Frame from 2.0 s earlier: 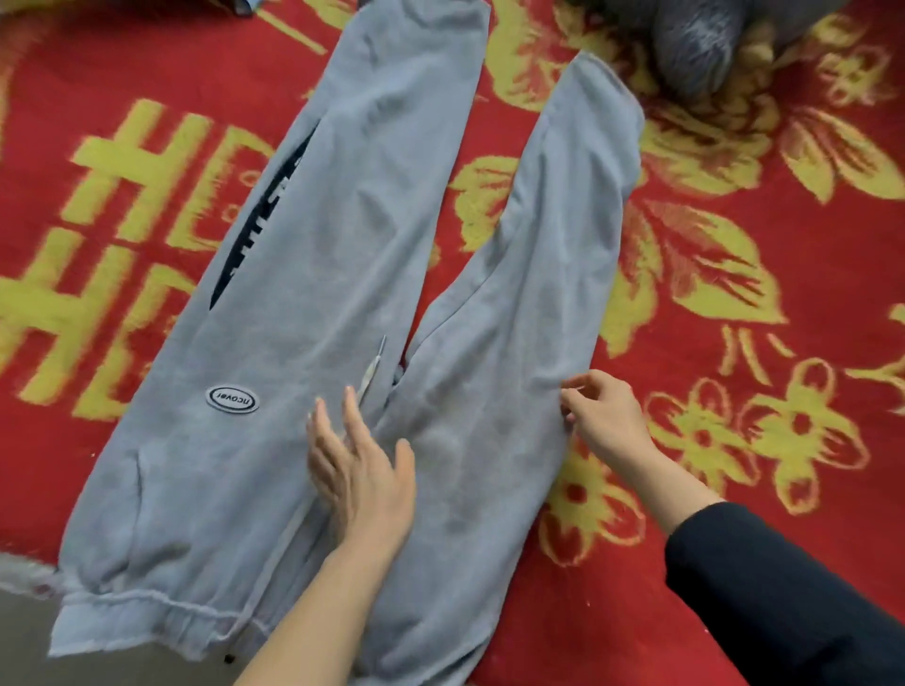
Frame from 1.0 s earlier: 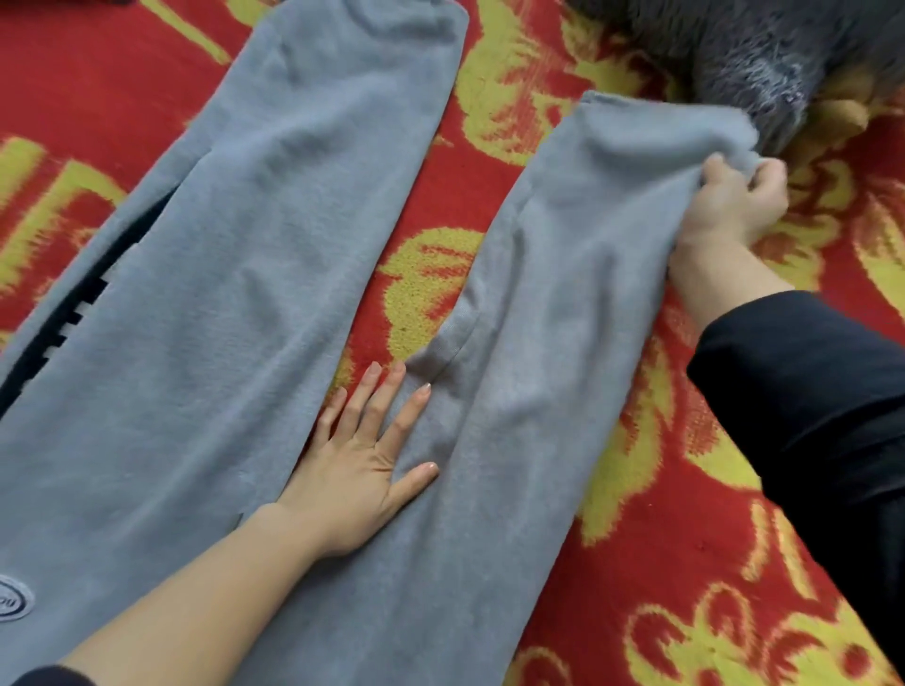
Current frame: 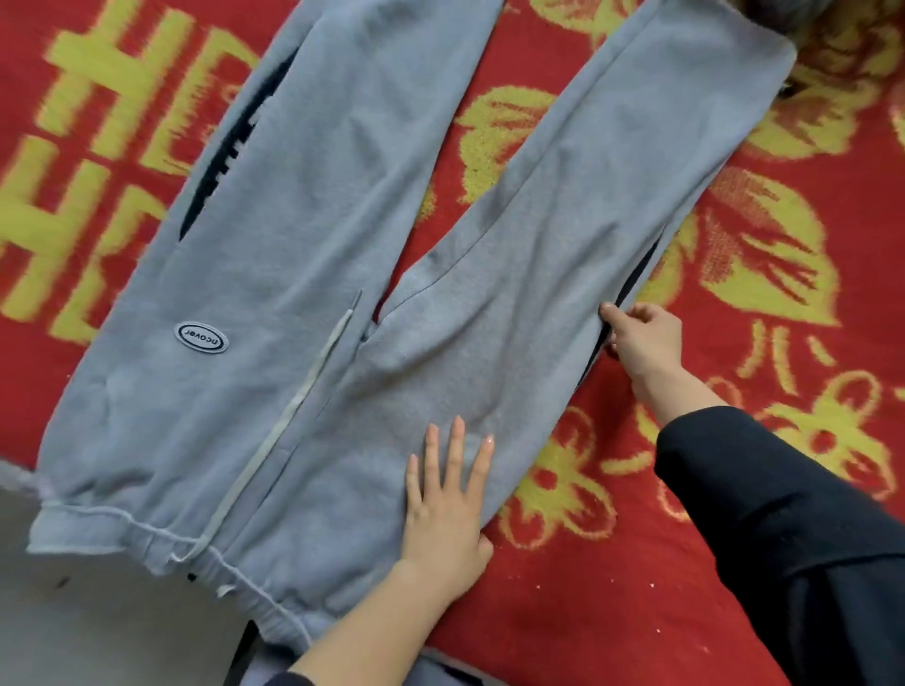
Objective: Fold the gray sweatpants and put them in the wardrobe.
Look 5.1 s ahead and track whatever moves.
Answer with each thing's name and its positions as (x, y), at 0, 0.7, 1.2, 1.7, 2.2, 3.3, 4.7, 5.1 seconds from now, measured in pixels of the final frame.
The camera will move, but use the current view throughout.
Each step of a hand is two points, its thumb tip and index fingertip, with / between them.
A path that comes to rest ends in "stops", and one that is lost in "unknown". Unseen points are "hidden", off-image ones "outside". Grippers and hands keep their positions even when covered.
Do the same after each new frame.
gray sweatpants: (361, 325) (261, 276) (265, 242) (321, 196) (347, 121) (289, 230) (181, 551) (131, 500)
left hand: (483, 571)/(484, 454) (173, 407)/(217, 395) (64, 354)/(74, 342) (242, 190)/(221, 108) (288, 173)/(278, 66) (232, 258)/(239, 170) outside outside/(27, 451)
right hand: (602, 302)/(614, 318) (420, 95)/(426, 88) (260, 211)/(291, 172) (434, 152)/(439, 162) outside (292, 303)/(349, 261) outside (253, 565)/(247, 502)

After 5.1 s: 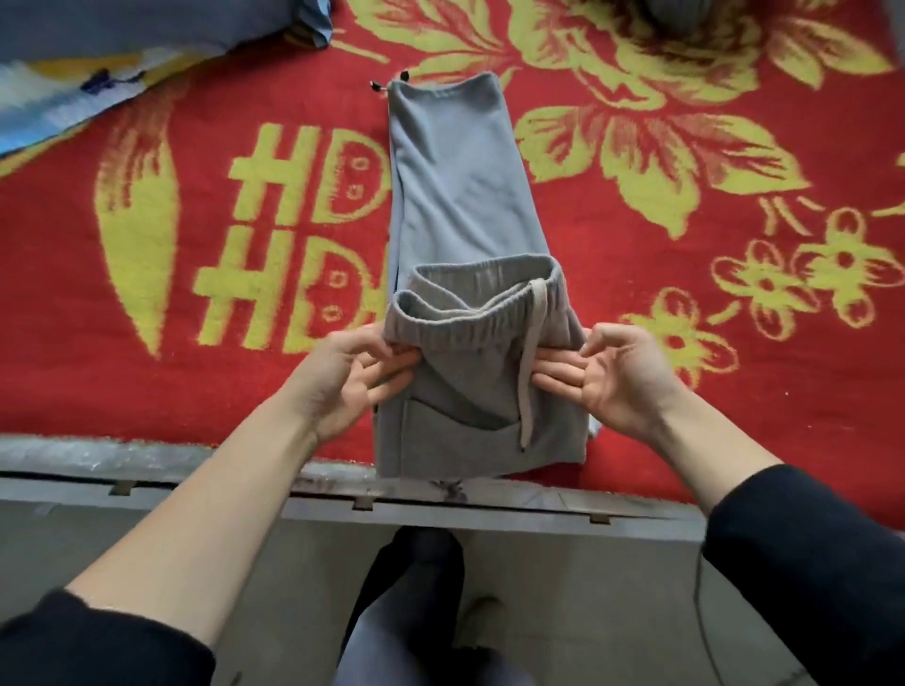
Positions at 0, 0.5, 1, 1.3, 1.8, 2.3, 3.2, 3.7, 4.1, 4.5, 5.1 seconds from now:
gray sweatpants: (478, 347) (470, 249) (469, 210) (458, 197) (461, 206) (477, 214) (496, 276) (487, 314) (487, 325) (452, 378) outside
left hand: (395, 357)/(413, 329) (402, 164)/(398, 164) (420, 95)/(411, 60) (438, 236)/(445, 198) (411, 355)/(432, 300) (454, 293)/(430, 294) (445, 228)/(441, 231) (445, 244)/(435, 217) (453, 296)/(443, 268) (426, 374)/(401, 357) outside
right hand: (572, 354)/(539, 337) (504, 168)/(510, 178) (492, 88)/(503, 88) (498, 218)/(500, 187) (522, 315)/(507, 286) (536, 270)/(549, 286) (538, 218)/(554, 217) (500, 256)/(491, 210) (502, 280)/(497, 266) (486, 329)/(458, 313) outside

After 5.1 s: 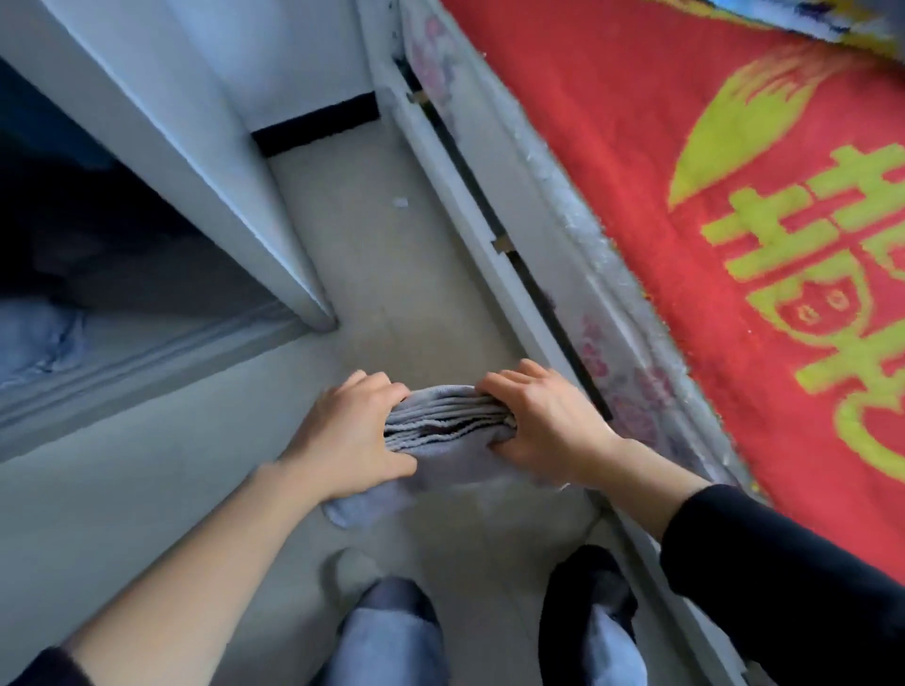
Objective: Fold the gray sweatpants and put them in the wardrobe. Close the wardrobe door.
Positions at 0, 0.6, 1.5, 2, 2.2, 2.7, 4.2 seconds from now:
gray sweatpants: (445, 450) (118, 377) (133, 296) (76, 283) (76, 283) (76, 283) hidden
left hand: (413, 461)/(405, 421) (79, 383)/(80, 358) (121, 362)/(121, 338) (30, 336)/(11, 316) outside unknown
right hand: (495, 440)/(489, 412) (134, 349)/(116, 323) (194, 324)/(167, 297) (101, 321)/(85, 303) outside unknown

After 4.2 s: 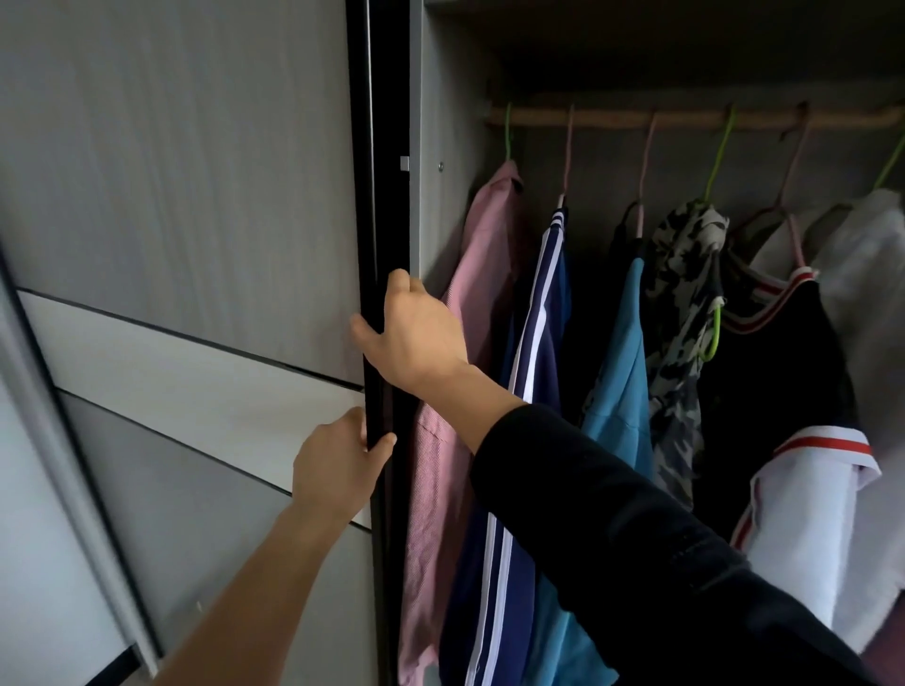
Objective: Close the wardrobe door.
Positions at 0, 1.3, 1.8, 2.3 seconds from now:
gray sliding wardrobe door: (205, 354) (548, 442) (759, 456) (827, 451)
left hand: (390, 426)/(364, 445) outside outside outside
right hand: (360, 310)/(391, 300) outside outside outside

